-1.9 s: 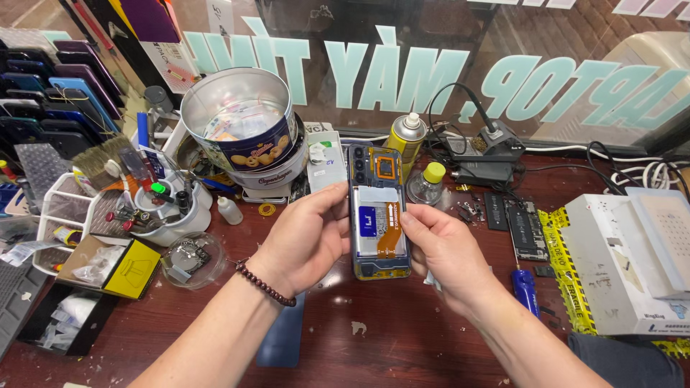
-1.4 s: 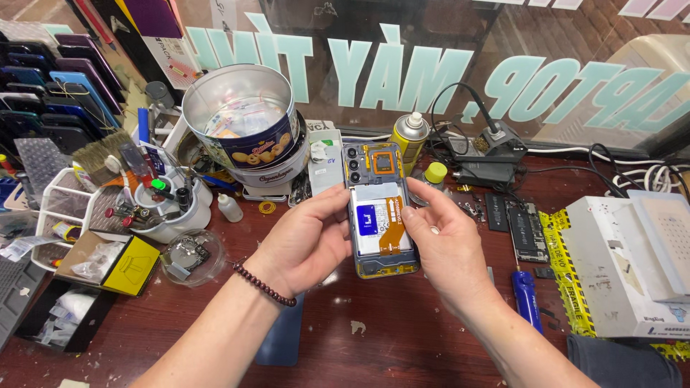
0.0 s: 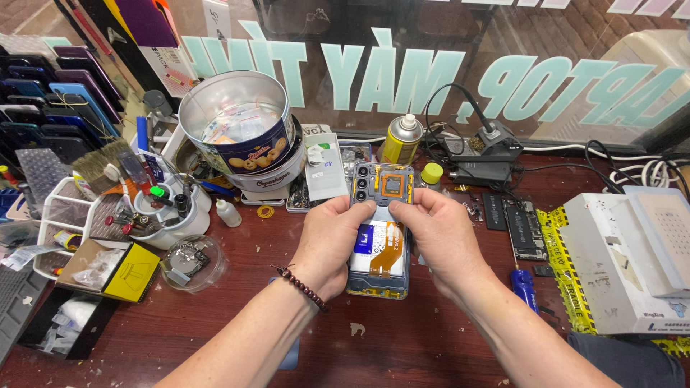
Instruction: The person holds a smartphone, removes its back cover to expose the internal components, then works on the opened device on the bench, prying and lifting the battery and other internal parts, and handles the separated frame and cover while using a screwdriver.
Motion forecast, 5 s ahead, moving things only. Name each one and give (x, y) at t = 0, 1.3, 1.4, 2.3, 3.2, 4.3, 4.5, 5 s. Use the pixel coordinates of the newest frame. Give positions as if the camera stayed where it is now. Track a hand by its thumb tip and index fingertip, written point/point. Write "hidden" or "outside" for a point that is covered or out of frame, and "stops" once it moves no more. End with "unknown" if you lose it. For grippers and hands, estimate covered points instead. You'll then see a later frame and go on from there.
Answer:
smartphone with exposed back: (381, 230) (420, 212) (418, 210) (419, 210) (418, 214) (405, 225) stops
left hand: (372, 205)/(378, 206) (374, 166)/(384, 153) (372, 164)/(380, 150) (374, 166)/(381, 147) (378, 165)/(381, 152) (379, 165)/(366, 176) (381, 163)/(368, 174) (378, 168)/(366, 177)
right hand: (393, 204)/(388, 204) (434, 175)/(375, 182) (437, 176)/(378, 183) (437, 175)/(379, 178) (433, 180)/(375, 184) (422, 190)/(372, 196) (422, 186)/(370, 193) (422, 190)/(373, 198)

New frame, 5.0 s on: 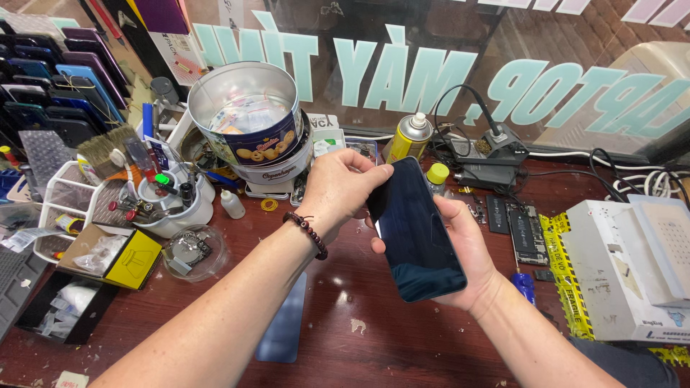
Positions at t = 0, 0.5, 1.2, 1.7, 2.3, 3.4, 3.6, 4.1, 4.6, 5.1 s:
smartphone with exposed back: (416, 230) (426, 230) (463, 247) (498, 261) (420, 233) (386, 214) (383, 216) (384, 218) (378, 222) (370, 223)
blue phone back cover: (281, 320) (281, 320) (330, 277) (358, 235) (345, 238) stops
left hand: (390, 170)/(377, 178) (308, 234)/(291, 231) (316, 250)/(318, 249) (350, 218)/(335, 215) (386, 168)/(402, 173) (395, 164)/(370, 147) (385, 166)/(378, 161) (391, 181)/(384, 160) (381, 174)/(376, 162) (366, 174)/(363, 167)
right hand: (434, 194)/(385, 200) (445, 194)/(390, 197) (481, 214)/(426, 218) (519, 233)/(465, 232) (443, 198)/(386, 203) (398, 187)/(361, 207) (393, 188)/(353, 212) (395, 193)/(359, 214) (389, 195)/(348, 219) (379, 198)/(342, 220)

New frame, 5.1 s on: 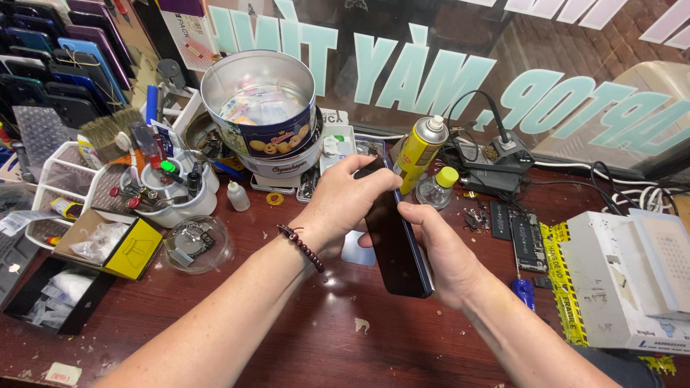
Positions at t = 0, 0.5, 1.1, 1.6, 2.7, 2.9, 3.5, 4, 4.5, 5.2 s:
smartphone with exposed back: (395, 227) (414, 215) (419, 214) (415, 210) (414, 217) (413, 219) (419, 225) (413, 226) (397, 222) (401, 219)
left hand: (395, 179)/(388, 170) (386, 139)/(402, 157) (387, 153)/(405, 149) (424, 158)/(416, 157) (421, 171)/(409, 159) (412, 163)/(410, 172) (426, 173)/(425, 178) (417, 174)/(405, 173) (400, 174)/(389, 170) (401, 167)/(392, 166)
right hand: (405, 204)/(363, 222) (440, 184)/(385, 189) (446, 183)/(386, 186) (433, 184)/(385, 191) (429, 192)/(385, 207) (426, 195)/(384, 212) (430, 201)/(384, 216) (424, 203)/(376, 218) (409, 198)/(364, 215) (409, 191)/(368, 209)

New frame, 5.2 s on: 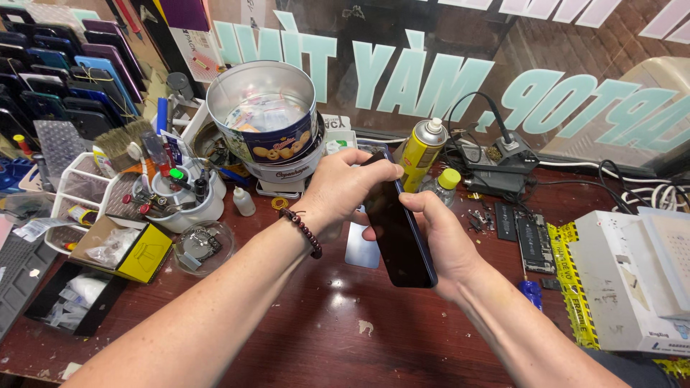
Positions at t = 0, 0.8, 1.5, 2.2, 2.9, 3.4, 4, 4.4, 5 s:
smartphone with exposed back: (398, 221) (409, 214) (428, 213) (427, 214) (417, 212) (413, 212) (407, 221) (385, 227) (377, 242)
left hand: (395, 169)/(388, 168) (379, 150)/(393, 159) (377, 159)/(394, 154) (376, 159)/(393, 157) (367, 166)/(385, 161) (379, 156)/(388, 161) (408, 171)/(382, 151) (389, 193)/(408, 208) (382, 233)/(388, 224)
right hand: (405, 193)/(366, 212) (431, 179)/(376, 194) (454, 181)/(393, 183) (452, 182)/(389, 187) (441, 184)/(380, 192) (433, 186)/(382, 196) (417, 198)/(378, 208) (399, 210)/(390, 207) (438, 275)/(438, 267)

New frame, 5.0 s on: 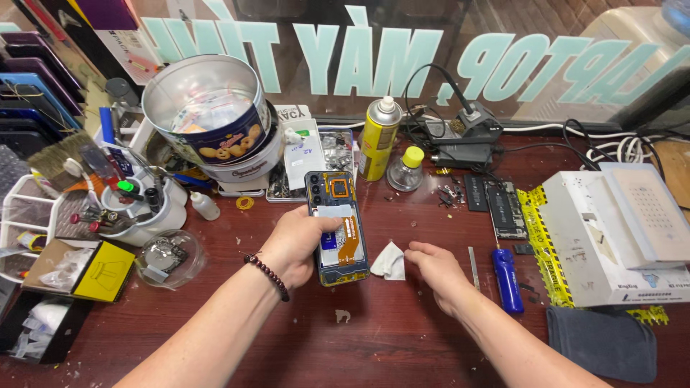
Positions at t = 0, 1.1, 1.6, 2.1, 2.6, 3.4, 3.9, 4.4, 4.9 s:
smartphone with exposed back: (337, 227) (547, 256) (626, 215) (610, 215) (609, 215) (604, 214) (601, 212) (608, 211) (602, 211)
left hand: (342, 217)/(347, 208) (537, 242)/(535, 240) (618, 220)/(609, 207) (604, 206)/(588, 193) (596, 200)/(569, 187) (604, 200)/(571, 183) (600, 199)/(569, 182) (605, 198)/(573, 180) (591, 194)/(560, 181)
right hand: (410, 252)/(411, 245) (597, 251)/(566, 250) (668, 220)/(650, 218) (646, 211)/(635, 204) (630, 192)/(627, 184) (615, 192)/(621, 181) (611, 198)/(613, 187) (621, 188)/(621, 180) (615, 185)/(609, 179)

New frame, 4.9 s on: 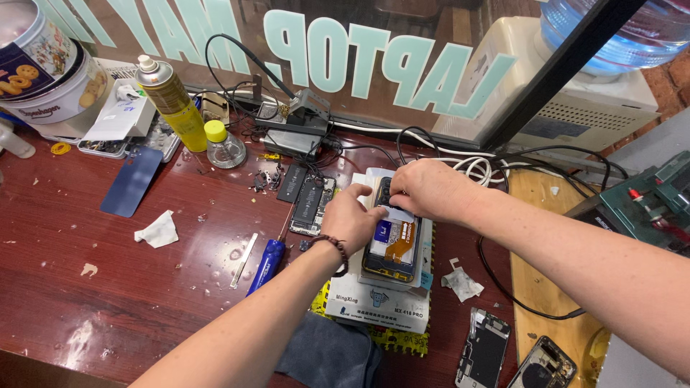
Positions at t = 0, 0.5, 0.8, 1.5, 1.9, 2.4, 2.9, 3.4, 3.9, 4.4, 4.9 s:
flat metal pry tool: (244, 260) (250, 247) (245, 239) (273, 183) (345, 187) (420, 214) (407, 223) (399, 222) (399, 216) (397, 214) (405, 218)
crumpled white tissue: (157, 230) (157, 230) (157, 230) (167, 221) (236, 198) (306, 257) (321, 271) (315, 267) (308, 263) stops
left hand: (381, 208)/(365, 190) (246, 257)/(237, 252) (248, 257)/(240, 256) (182, 223)/(152, 225) (238, 194)/(235, 195) (306, 253)/(302, 251) (311, 269)/(307, 261) (367, 208)/(364, 202) (388, 224)/(377, 190) stops
right hand: (395, 202)/(398, 195) (390, 212)/(395, 204) (375, 189)/(375, 176) (292, 210)/(282, 211) (353, 210)/(345, 195) (427, 220)/(416, 218) (408, 235)/(404, 218) (406, 228)/(405, 221) (407, 222)/(406, 217) stops

